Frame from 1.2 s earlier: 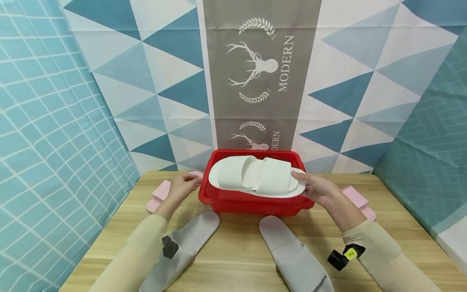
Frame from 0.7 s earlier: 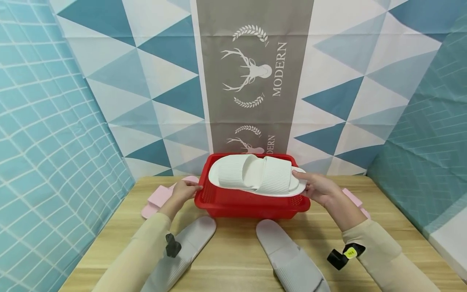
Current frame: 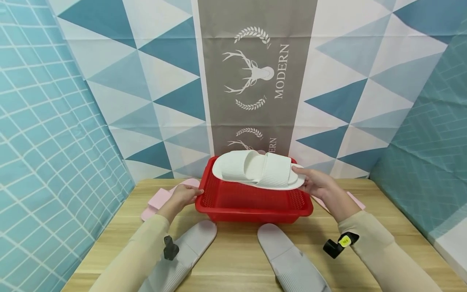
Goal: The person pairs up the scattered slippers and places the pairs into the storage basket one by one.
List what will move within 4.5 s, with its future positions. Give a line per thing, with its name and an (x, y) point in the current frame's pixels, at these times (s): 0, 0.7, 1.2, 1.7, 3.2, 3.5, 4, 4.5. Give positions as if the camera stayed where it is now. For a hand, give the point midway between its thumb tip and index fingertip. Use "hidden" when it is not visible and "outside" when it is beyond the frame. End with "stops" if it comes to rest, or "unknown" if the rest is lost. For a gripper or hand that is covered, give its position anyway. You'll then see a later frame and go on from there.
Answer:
right hand: (287, 169) (283, 164) (282, 163) (281, 162) (277, 163) (276, 163) (274, 162) (269, 163)

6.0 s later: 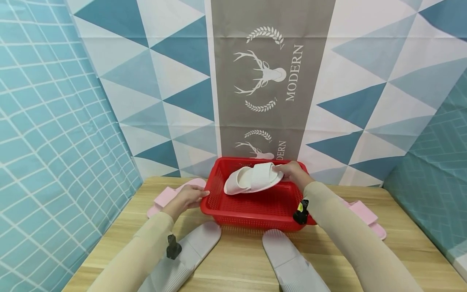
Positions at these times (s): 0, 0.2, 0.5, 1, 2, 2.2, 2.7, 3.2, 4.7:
nested pair of white slippers: (253, 178) (254, 179) (255, 180) (258, 182) (257, 184) (258, 184) (257, 185) (258, 189) (258, 189)
right hand: (273, 168) (276, 169) (280, 170) (282, 170) (283, 172) (283, 172) (284, 173) (284, 173) (272, 180)

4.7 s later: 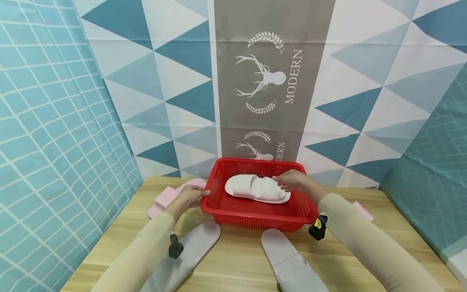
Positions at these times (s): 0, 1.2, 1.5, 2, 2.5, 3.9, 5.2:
gray slipper: (184, 256) (184, 256) (184, 256) (184, 256) (184, 256) (182, 261) (197, 265)
left hand: (203, 194) (199, 197) (198, 203) (195, 217) (187, 235) (172, 262) (188, 266)
right hand: (271, 180) (287, 199) (293, 202) (296, 213) (295, 243) (290, 277) (296, 266)

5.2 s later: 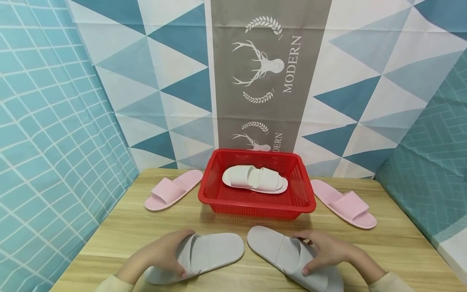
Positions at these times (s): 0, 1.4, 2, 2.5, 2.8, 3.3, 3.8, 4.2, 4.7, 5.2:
gray slipper: (195, 255) (201, 249) (201, 250) (200, 250) (198, 249) (196, 248) (194, 247) (193, 246) stops
gray slipper: (294, 256) (296, 252) (297, 252) (297, 251) (296, 250) (297, 247) stops
right hand: (293, 254) (300, 258) (299, 257) (300, 254) (299, 253) (300, 251) stops

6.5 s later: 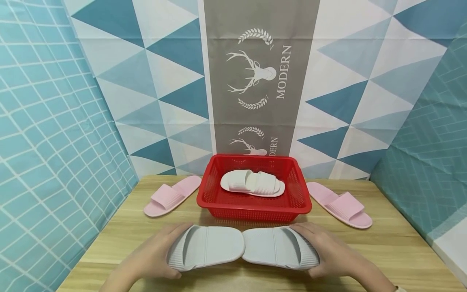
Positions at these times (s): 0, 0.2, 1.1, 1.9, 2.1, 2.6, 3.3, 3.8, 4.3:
gray slipper: (292, 247) (290, 247) (287, 246) (284, 246) (283, 246) (282, 246) (278, 246) stops
right hand: (294, 251) (293, 249) (289, 248) (285, 248) (286, 249) (284, 249) (282, 250) stops

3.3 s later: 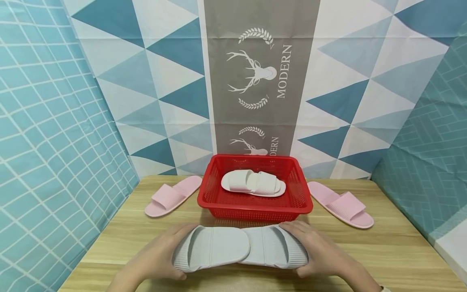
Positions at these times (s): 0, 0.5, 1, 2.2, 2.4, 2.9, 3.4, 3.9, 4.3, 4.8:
gray slipper: (197, 248) (198, 248) (199, 248) (210, 244) stops
left hand: (187, 252) (188, 252) (190, 252) (202, 247) stops

